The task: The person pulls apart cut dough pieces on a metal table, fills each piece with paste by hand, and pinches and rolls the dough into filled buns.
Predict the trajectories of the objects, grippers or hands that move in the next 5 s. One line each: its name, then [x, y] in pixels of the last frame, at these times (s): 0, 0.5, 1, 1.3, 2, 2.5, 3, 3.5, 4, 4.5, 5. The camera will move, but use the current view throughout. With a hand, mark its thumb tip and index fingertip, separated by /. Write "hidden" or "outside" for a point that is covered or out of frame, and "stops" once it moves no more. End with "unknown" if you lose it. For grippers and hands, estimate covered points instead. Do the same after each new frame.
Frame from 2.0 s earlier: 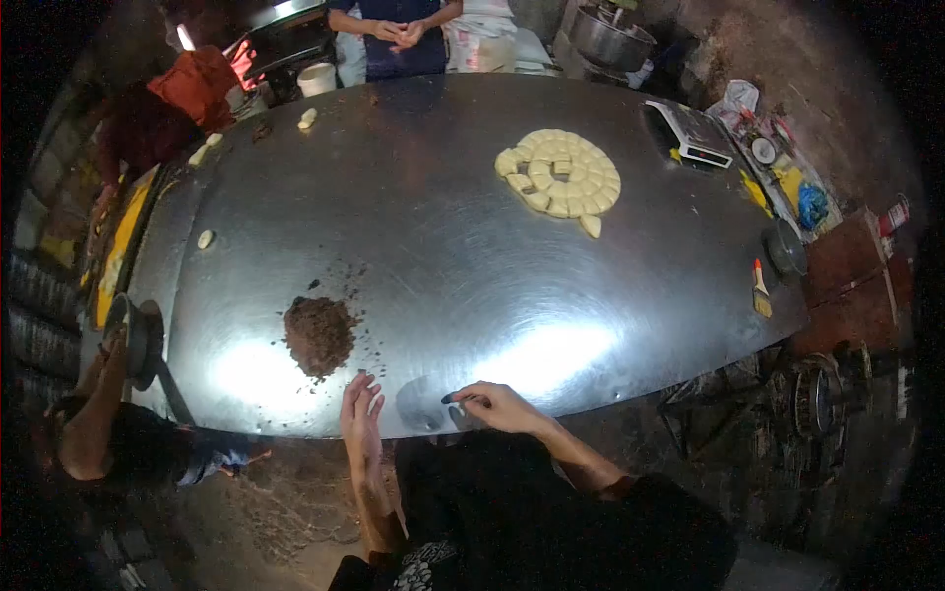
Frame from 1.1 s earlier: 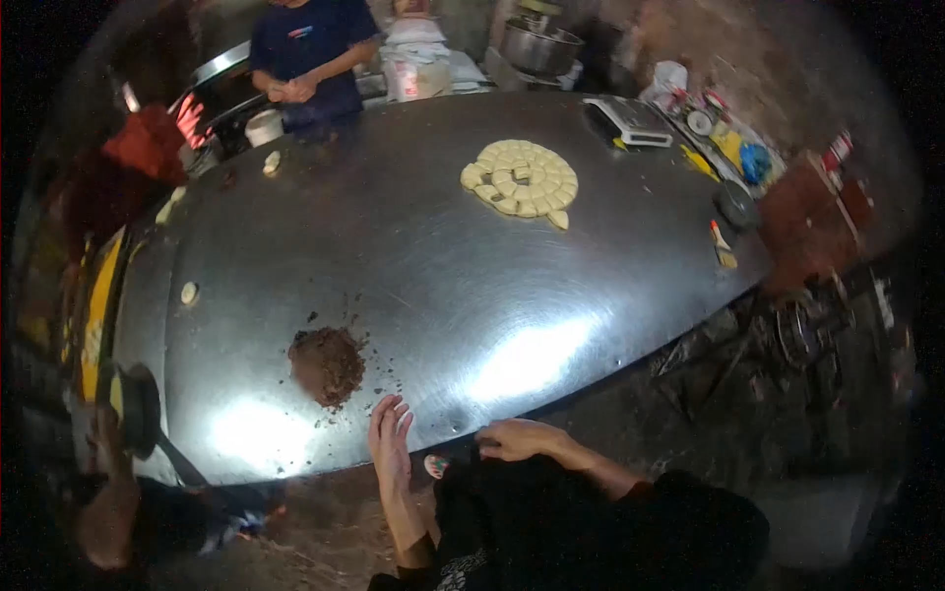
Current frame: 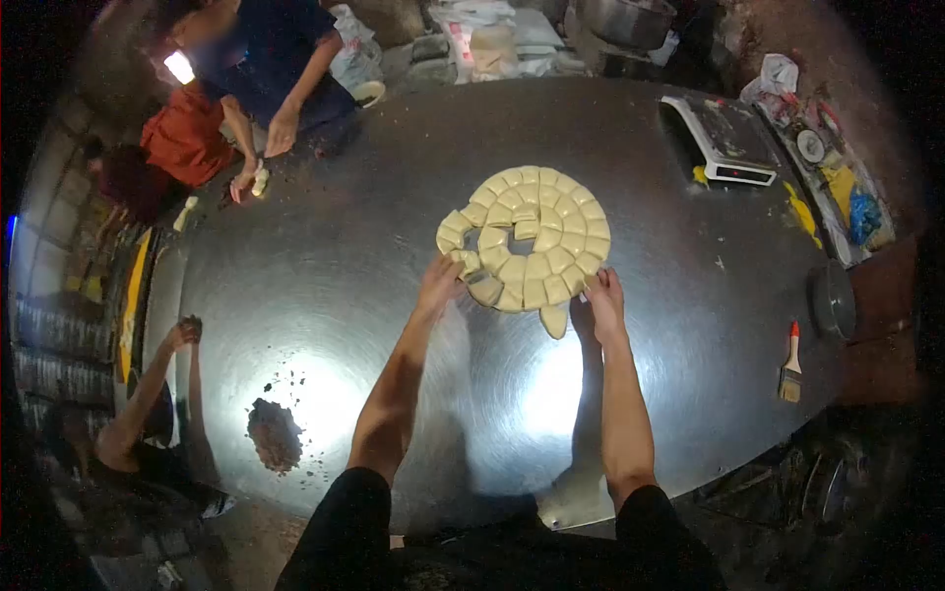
smaller cluster of cut dough: [529, 284] [523, 290] [415, 431] [415, 405] stops
pale dough piece: hidden hidden hidden [370, 425] [354, 491] [296, 520] [284, 511] [288, 483] [323, 492] [319, 505] [364, 504]
left hand: [460, 259]/[455, 249] [507, 266]/[510, 258] [349, 416]/[380, 400] [342, 431]/[335, 422] [337, 503]/[340, 485] [281, 529]/[289, 517] [267, 528]/[277, 513] [278, 496]/[286, 481] [326, 498]/[316, 474] [296, 507]/[312, 499] [353, 521]/[358, 495]
right hand: [588, 274]/[596, 266] [540, 267]/[538, 261] [431, 416]/[419, 396] [467, 398]/[470, 382] [344, 507]/[342, 490] [281, 501]/[266, 481] [264, 453]/[256, 444] [283, 497]/[272, 485] [306, 515]/[294, 502] [306, 524]/[303, 511] [362, 526]/[356, 518]

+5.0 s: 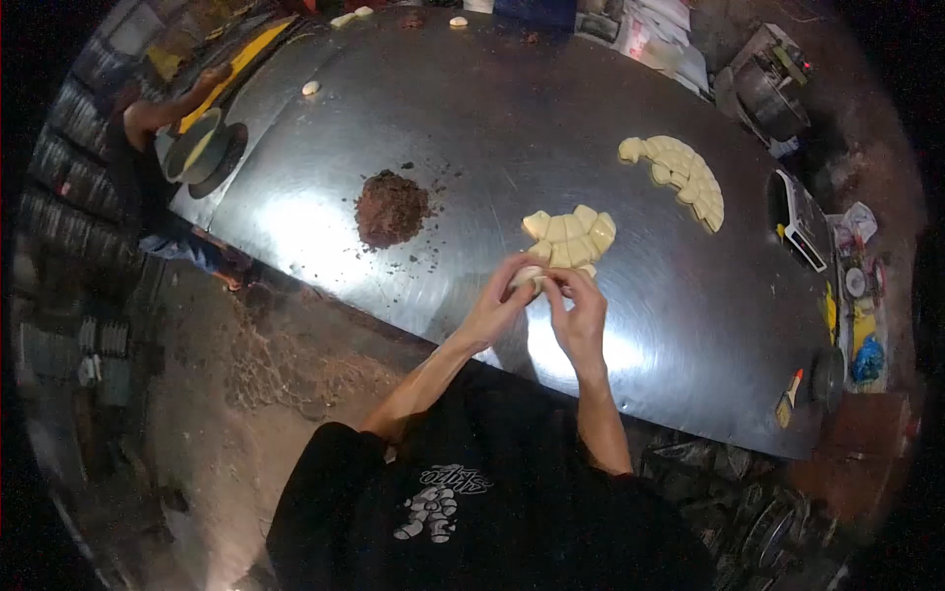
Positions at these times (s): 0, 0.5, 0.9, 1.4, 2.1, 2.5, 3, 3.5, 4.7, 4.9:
pale dough piece: [529, 279] [603, 308] [522, 279] [581, 293] [587, 322] [589, 336] [349, 87] stops
pale dough piece: hidden hidden hidden hidden hidden hidden [538, 251] [533, 277] [311, 237] [307, 228]
left hand: [529, 281]/[537, 264] [437, 238]/[447, 219] [505, 266]/[522, 263] [557, 274]/[566, 245] [409, 501]/outside [488, 346]/[538, 340] [476, 266]/[481, 251] [538, 286]/[535, 266] [323, 241]/[327, 238] [315, 233]/[322, 232]
right hand: [551, 283]/[551, 271] [618, 310]/[616, 301] [532, 287]/[533, 274] [590, 297]/[594, 288] [601, 290]/[612, 281] [594, 340]/[585, 331] [478, 315]/[463, 293] [558, 313]/[553, 299] [385, 167]/[382, 155] [379, 173]/[371, 165]

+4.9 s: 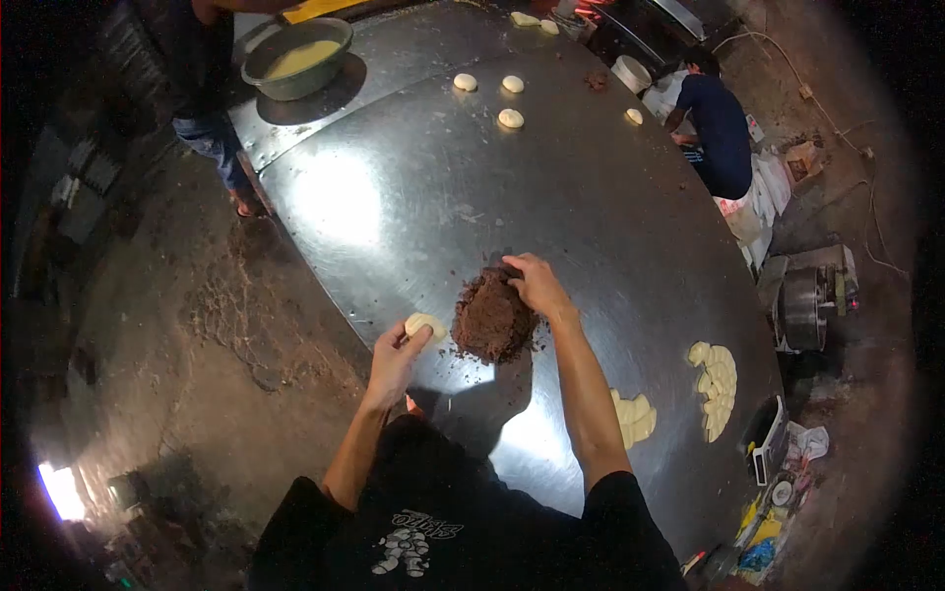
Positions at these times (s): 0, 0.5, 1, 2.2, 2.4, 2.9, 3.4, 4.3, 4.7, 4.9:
pale dough piece: [424, 327] [445, 285] [535, 329] [505, 441] [523, 438] [549, 437] [531, 349] [469, 113] stops
pale dough piece: hidden hidden hidden hidden hidden hidden hidden hidden [620, 415] [609, 400]
left hand: [426, 331]/[428, 322] [437, 278]/[444, 282] [535, 325]/[541, 327] [534, 477]/[538, 469] [547, 468]/[547, 460] [571, 449]/[566, 425] [533, 400]/[536, 385] outside [600, 426]/[607, 410] [610, 403]/[619, 392]
right hand: [513, 279]/[508, 261] [527, 268]/[524, 260] [559, 357]/[572, 327] [540, 485]/[540, 476] [563, 495]/[564, 489] [567, 461]/[569, 456] [548, 402]/[558, 396] [534, 462]/[537, 441] [557, 512]/[561, 497] [582, 512]/[587, 497]

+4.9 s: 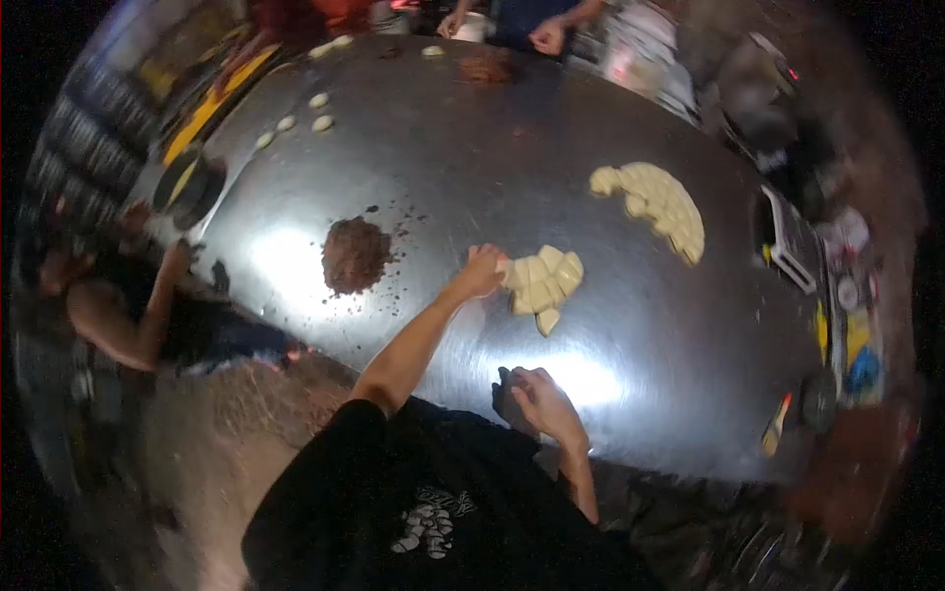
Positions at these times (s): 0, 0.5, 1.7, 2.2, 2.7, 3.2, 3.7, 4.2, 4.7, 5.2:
pale dough piece: [503, 267] [410, 343] [406, 303] [508, 341] [440, 347] [475, 346] [547, 380] [556, 374] [403, 344] [331, 176]
left hand: [504, 269]/[508, 254] [410, 348]/[403, 324] [405, 311]/[416, 307] [506, 345]/[505, 330] [420, 339]/[445, 328] [464, 327]/[476, 325] [476, 341]/[487, 333] [410, 351]/[417, 342] [365, 380]/[373, 373] [387, 364]/[397, 360]
right hand: [517, 390]/[519, 372] [426, 341]/[424, 325] [415, 315]/[412, 300] [516, 348]/[519, 330] [452, 353]/[448, 336] [481, 348]/[479, 339] [549, 383]/[557, 379] [561, 334]/[563, 332] [423, 348]/[412, 343] [424, 410]/[419, 394]

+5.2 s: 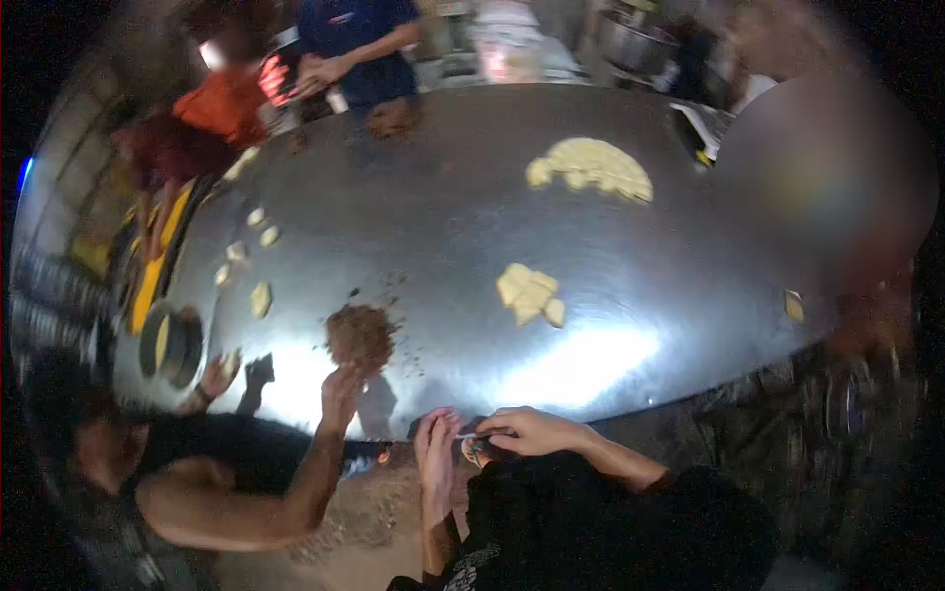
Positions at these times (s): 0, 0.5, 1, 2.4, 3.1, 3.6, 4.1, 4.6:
large arc of cut dough: [594, 167] [594, 167] [597, 167] [474, 201] [467, 219] stops
pale dough piece: [299, 280] [249, 236] stops
pale dough piece: hidden hidden hidden hidden hidden hidden [496, 352] [484, 496]
pale dough piece: hidden hidden hidden hidden hidden [559, 307] [538, 320] [490, 316]
pale dough wedge: hidden hidden hidden hidden [569, 221] [526, 213] stops
small strip of dough pieces: hidden hidden hidden [563, 140] [563, 180] [493, 172] stops
left hand: [439, 419]/[446, 411] [541, 247]/[540, 242] [578, 149]/[565, 146] [466, 148]/[464, 154] [572, 178]/[560, 170] [501, 307]/[499, 315] [509, 345]/[492, 347] [483, 501]/[476, 497]
right hand: [493, 441]/[481, 430] [634, 337]/[626, 327] [656, 165]/[658, 169] [547, 158]/[539, 153] [580, 211]/[584, 204] [574, 287]/[570, 283] [544, 328]/[546, 314] [508, 341]/[498, 327]

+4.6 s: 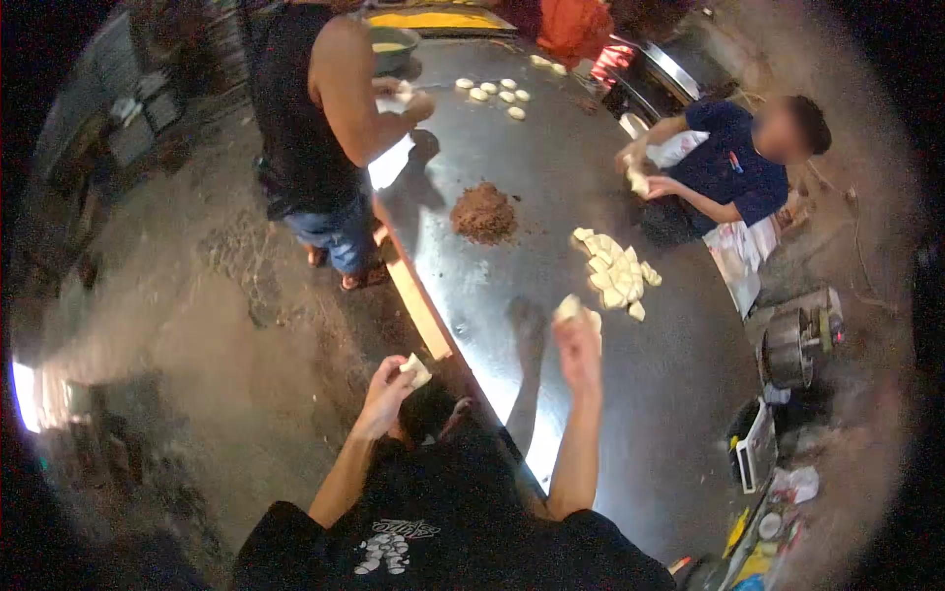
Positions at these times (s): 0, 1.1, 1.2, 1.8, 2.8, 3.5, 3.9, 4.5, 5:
pale dough piece: [415, 371] [471, 344] [454, 337] [436, 269] [437, 284] [490, 244] [494, 300] [525, 357] [555, 349]
pale dough piece: [569, 309] [413, 100] [413, 100] [413, 100] [413, 100] [413, 100] [413, 100] [413, 100] hidden
left hand: [411, 371]/[410, 365] [479, 343]/[473, 338] [459, 336]/[456, 335] [435, 262]/[438, 268] [429, 275]/[435, 279] [482, 236]/[493, 239] [490, 305]/[496, 293] [523, 332]/[526, 336] [546, 331]/[554, 329]
right hand: [571, 323]/[572, 313] [523, 315]/[527, 304] [520, 288]/[531, 273] [507, 230]/[510, 223] [505, 239]/[507, 229] [502, 261]/[505, 237] [506, 294]/[504, 286] [537, 355]/[538, 348] [571, 354]/[570, 345]

